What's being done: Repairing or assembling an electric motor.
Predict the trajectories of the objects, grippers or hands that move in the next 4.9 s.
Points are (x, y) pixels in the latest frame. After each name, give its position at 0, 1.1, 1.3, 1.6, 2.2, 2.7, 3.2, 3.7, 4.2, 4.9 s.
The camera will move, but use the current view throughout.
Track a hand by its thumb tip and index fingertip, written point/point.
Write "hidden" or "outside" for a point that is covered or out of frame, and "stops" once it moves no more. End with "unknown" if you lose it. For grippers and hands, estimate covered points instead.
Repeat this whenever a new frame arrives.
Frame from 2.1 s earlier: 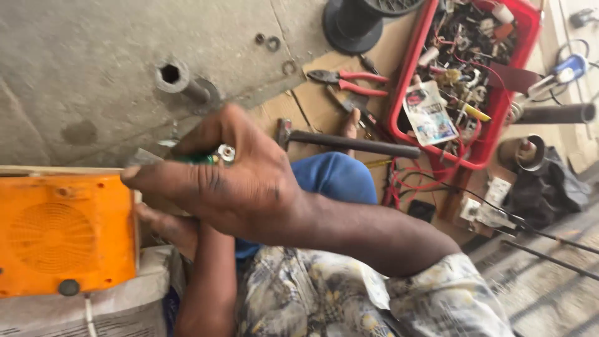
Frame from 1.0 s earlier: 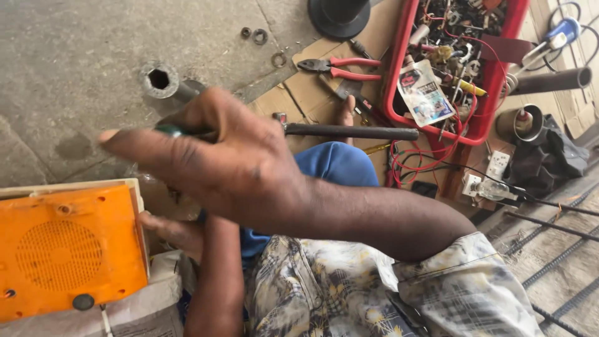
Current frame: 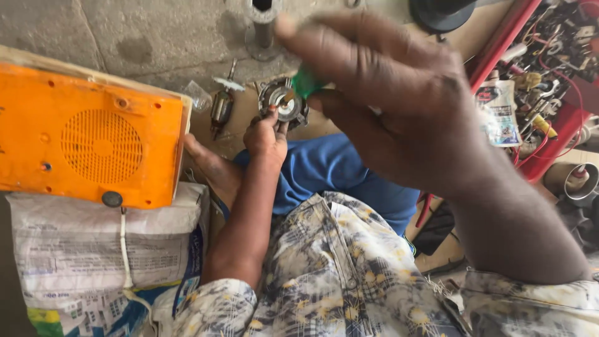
green-handled screwdriver with yellow shaft: (303, 84) (306, 115) (312, 109) (299, 102) (401, 73) (386, 77) (366, 82) (328, 96) (319, 92) (304, 97)
right hand: (310, 95)/(306, 41) (294, 122)/(289, 76) (308, 117)/(313, 69) (299, 113)/(303, 65) (430, 85)/(489, 19) (418, 89)/(485, 17) (401, 92)/(446, 37) (357, 93)/(360, 91) (341, 94)/(354, 89) (327, 97)/(345, 50)

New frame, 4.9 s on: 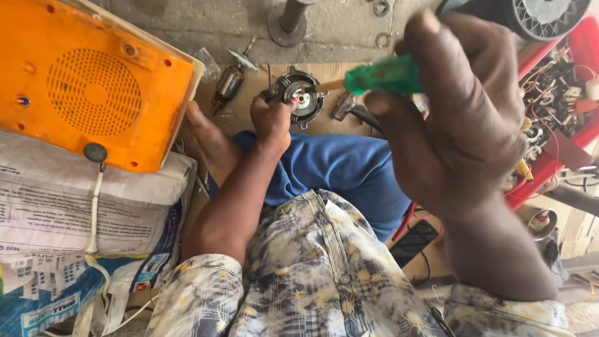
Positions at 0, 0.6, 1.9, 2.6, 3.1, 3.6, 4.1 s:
green-handled screwdriver with yellow shaft: (360, 80) (387, 73) (363, 88) (386, 72) (365, 86) (387, 48) (390, 57)
right hand: (379, 87)/(433, 36) (421, 84)/(464, 43) (383, 91)/(425, 39) (402, 66)/outside (407, 66)/(440, 7) (402, 68)/(413, 25) (412, 55)/(427, 18)

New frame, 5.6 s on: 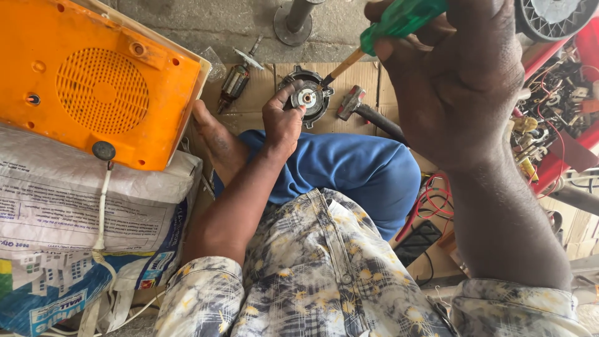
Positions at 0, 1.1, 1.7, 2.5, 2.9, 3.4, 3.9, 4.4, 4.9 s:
green-handled screwdriver with yellow shaft: (376, 37) (366, 41) (355, 51) (341, 66) (331, 81) (347, 75) (356, 57) (373, 74) (371, 74)
orange plastic appliance base: (88, 80) (88, 80) (88, 80) (88, 80) (88, 80) (88, 80) (88, 80) (69, 85) (66, 81)
left hand: (303, 106)/(303, 82) (305, 112)/(308, 86) (304, 113)/(308, 86) (303, 108)/(298, 83) (301, 110)/(288, 94) (305, 108)/(297, 90) (300, 107)/(287, 95) (184, 70)/(222, 60) (162, 121)/(174, 111)
right hand: (388, 40)/outside (388, 58)/(421, 0) (383, 66)/(392, 15) (371, 65)/(382, 5) (327, 82)/(338, 35) (360, 97)/(367, 60) (355, 55)/(372, 21) (388, 79)/(421, 44) (386, 88)/(417, 51)

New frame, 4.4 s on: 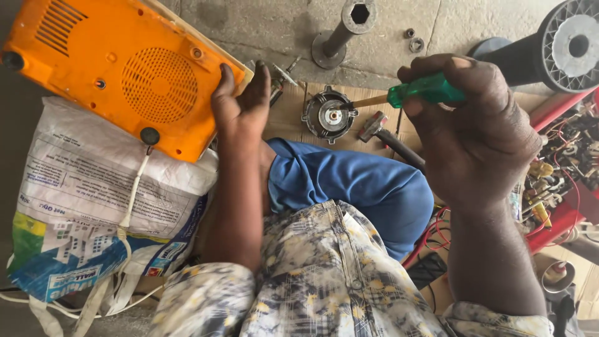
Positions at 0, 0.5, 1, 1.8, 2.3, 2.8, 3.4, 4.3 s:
green-handled screwdriver with yellow shaft: (401, 95) (399, 95) (446, 108) (509, 122) (525, 153) (468, 171) (368, 162) (364, 164)
grey metal motor housing: (329, 114) (329, 114) (329, 114) (335, 107) (338, 102) (317, 103) (282, 77) (284, 72)
orange plastic appliance base: (126, 71) (121, 67) (151, 57) (111, 48) stops
left hand: (216, 70)/(252, 65) (189, 114)/(201, 106) (195, 124)/(196, 113) (167, 118)/(170, 112) (324, 108)/(324, 98) (312, 109)/(310, 97) (301, 100)/(297, 92) (304, 102)/(297, 96)
right hand: (413, 102)/(449, 74) (411, 110)/(445, 80) (430, 125)/(467, 96) (463, 151)/(505, 133) (487, 178)/(529, 168) (491, 207)/(511, 182) (403, 211)/(403, 192) (402, 216)/(399, 197)

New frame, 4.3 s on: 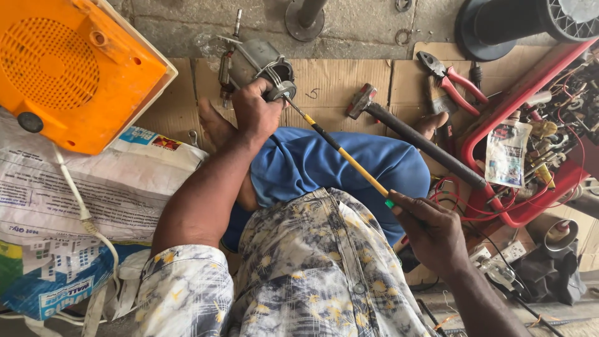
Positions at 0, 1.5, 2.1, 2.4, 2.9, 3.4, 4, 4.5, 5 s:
green-handled screwdriver with yellow shaft: (354, 162) (343, 172) (344, 161) (341, 173) (342, 166) (345, 165) (342, 160) (344, 169) (350, 181)
grey metal motor housing: (260, 69) (261, 76) (259, 69) (259, 65) (261, 63) (262, 71) (260, 67) (260, 73) (268, 79)
right hand: (396, 215)/(392, 195) (387, 226)/(381, 205) (380, 221)/(380, 197) (391, 212)/(373, 205) (392, 221)/(384, 204) (385, 218)/(384, 197) (378, 222)/(378, 198) (391, 218)/(380, 204) (398, 216)/(382, 209)

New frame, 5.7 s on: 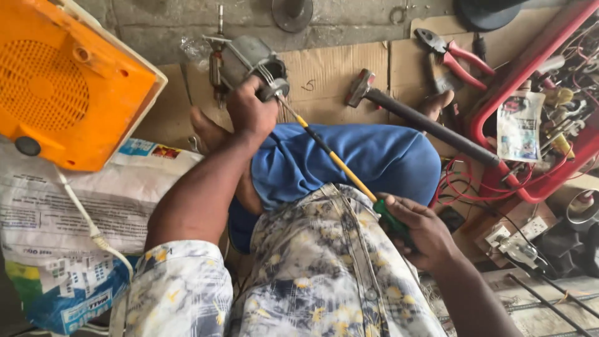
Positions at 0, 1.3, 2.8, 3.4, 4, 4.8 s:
green-handled screwdriver with yellow shaft: (342, 166) (336, 160) (353, 157) (353, 150) (339, 165) (338, 168)
left hand: (284, 92)/(274, 87) (278, 89)/(269, 79) (280, 88)/(269, 89) (280, 88)/(271, 88) (285, 96)/(274, 87) (279, 99)/(266, 97)
right hand: (397, 201)/(379, 201) (388, 213)/(380, 193) (415, 200)/(403, 183) (418, 197)/(410, 179) (390, 226)/(382, 204) (390, 210)/(379, 199)

